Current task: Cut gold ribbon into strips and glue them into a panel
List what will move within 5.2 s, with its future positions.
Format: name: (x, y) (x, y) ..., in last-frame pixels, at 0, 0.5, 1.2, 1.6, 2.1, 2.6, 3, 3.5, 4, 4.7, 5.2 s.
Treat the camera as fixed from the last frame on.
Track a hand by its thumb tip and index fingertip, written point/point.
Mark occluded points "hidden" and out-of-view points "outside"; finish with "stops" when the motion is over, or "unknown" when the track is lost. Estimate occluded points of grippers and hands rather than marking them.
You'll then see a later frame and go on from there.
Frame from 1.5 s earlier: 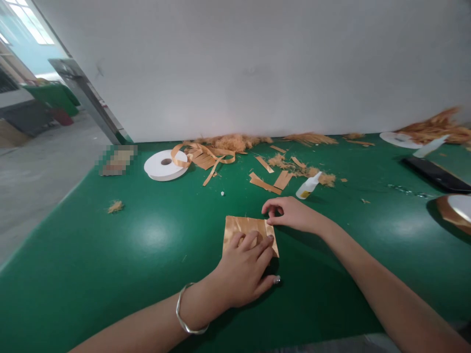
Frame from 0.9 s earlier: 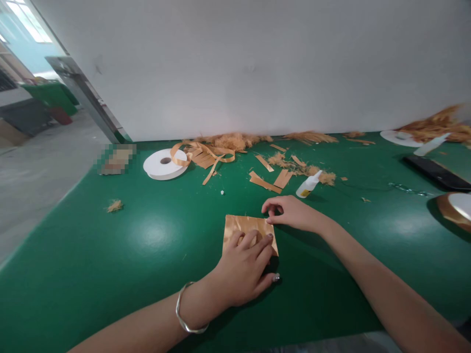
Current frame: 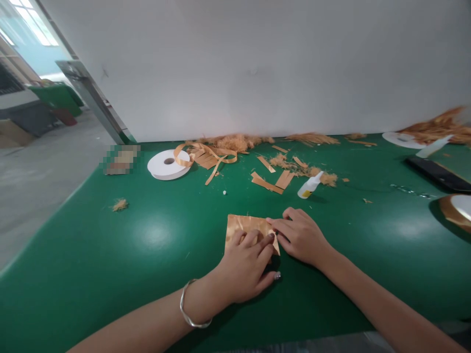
small white glue bottle with yellow label: (309, 186) (309, 186) (309, 186) (309, 186) (309, 186) (308, 185) (283, 197) (274, 203) (271, 205) (269, 200) (272, 199)
left hand: (281, 277)/(276, 252) (281, 258)/(275, 236) (278, 250)/(271, 233) (279, 255)/(272, 231) (278, 253)/(269, 234) (270, 256)/(263, 235) (257, 259)/(250, 237) (258, 260)/(249, 241) (268, 281)/(263, 244) (269, 281)/(265, 242) (265, 267)/(260, 233)
right hand: (278, 227)/(268, 224) (281, 228)/(275, 230) (288, 225)/(273, 220) (282, 225)/(272, 224) (283, 225)/(276, 229) (301, 191)/(314, 182) (272, 197)/(283, 204) (260, 205)/(273, 212) (260, 207)/(271, 212) (255, 206)/(268, 211) (263, 200)/(269, 205)

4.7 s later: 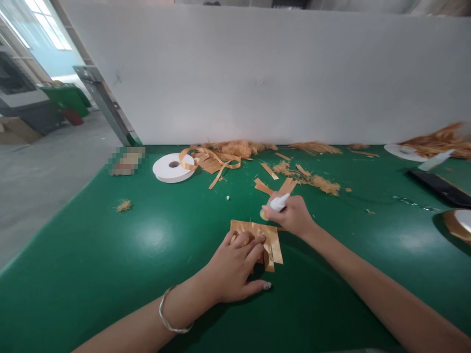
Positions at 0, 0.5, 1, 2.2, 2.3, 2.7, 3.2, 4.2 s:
small white glue bottle with yellow label: (274, 206) (278, 205) (284, 228) (289, 223) (300, 211) (260, 187) (262, 180) (262, 180)
left hand: (273, 288)/(270, 248) (270, 273)/(264, 239) (272, 272)/(262, 240) (278, 274)/(267, 235) (279, 274)/(268, 235) (280, 276)/(271, 235) (276, 272)/(266, 242) (265, 260)/(263, 246)
right hand: (260, 211)/(272, 217) (268, 205)/(274, 211) (272, 230)/(277, 233) (275, 224)/(277, 230) (286, 207)/(285, 214) (253, 194)/(259, 192) (268, 195)/(273, 193) (297, 180)/(300, 181)

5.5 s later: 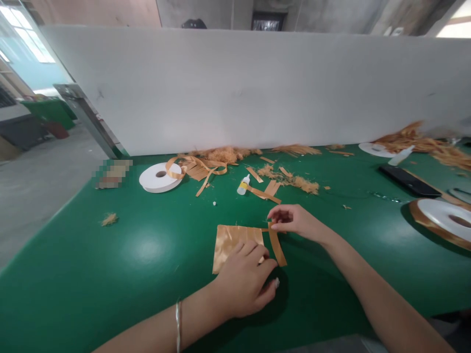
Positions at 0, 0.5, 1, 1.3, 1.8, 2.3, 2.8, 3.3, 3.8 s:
short gold ribbon strip: (277, 245) (271, 244) (269, 247) (269, 247) (268, 248) (271, 255) stops
left hand: (277, 283)/(276, 269) (287, 304)/(281, 263) (286, 304)/(276, 272) (284, 300)/(275, 273) (282, 297)/(273, 273) (282, 292)/(275, 257) (282, 291)/(275, 258) (282, 289)/(273, 258) (278, 277)/(269, 248)
right hand: (271, 227)/(270, 221) (266, 227)/(269, 230) (263, 227)/(267, 230) (263, 227)/(266, 230) (262, 228)/(265, 231) (262, 229)/(264, 226) (277, 229)/(269, 229) (270, 235)/(267, 239) (284, 227)/(272, 223)

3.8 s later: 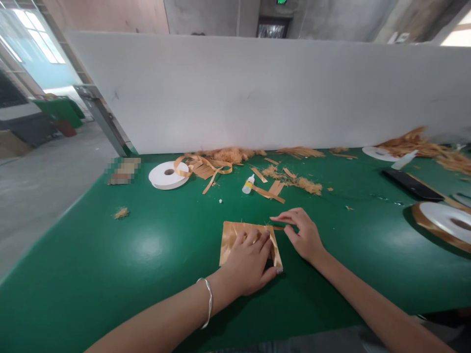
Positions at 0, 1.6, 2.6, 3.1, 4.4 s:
short gold ribbon strip: (269, 195) (271, 196) (293, 239) (285, 239) (288, 219)
left hand: (284, 269)/(275, 243) (287, 272)/(279, 238) (289, 277)/(279, 239) (289, 276)/(290, 244) (256, 213)/(256, 217)
right hand: (289, 224)/(277, 219) (260, 194)/(263, 191) (287, 231)/(278, 214) (284, 226)/(285, 228) (295, 220)/(297, 217)

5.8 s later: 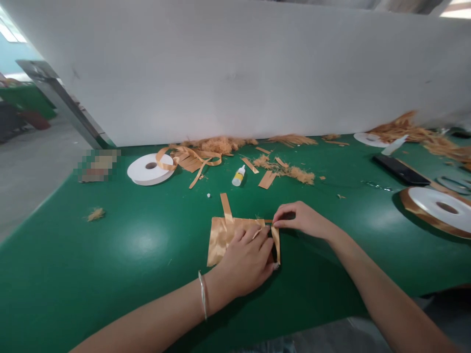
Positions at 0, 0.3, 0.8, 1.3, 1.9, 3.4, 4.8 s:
right hand: (273, 224)/(274, 225) (268, 219)/(268, 216) (265, 220)/(263, 211) (265, 220)/(262, 211) (268, 215)/(266, 208) (282, 227)/(270, 219) (221, 210)/(226, 199)

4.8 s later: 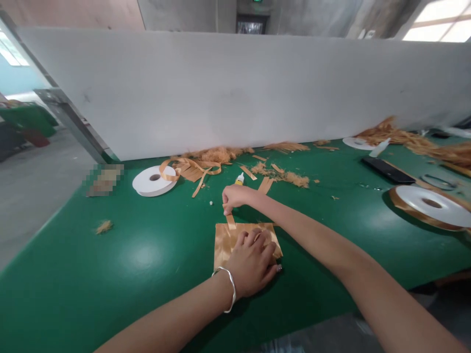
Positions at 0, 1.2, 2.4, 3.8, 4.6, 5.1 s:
short gold ribbon strip: (230, 220) (259, 215) (287, 244) stops
left hand: (281, 266)/(275, 248) (267, 223)/(263, 233) (297, 279)/(289, 257) stops
right hand: (225, 216)/(229, 205) (253, 208)/(256, 208) (273, 223)/(278, 225) (274, 221)/(277, 220) stops

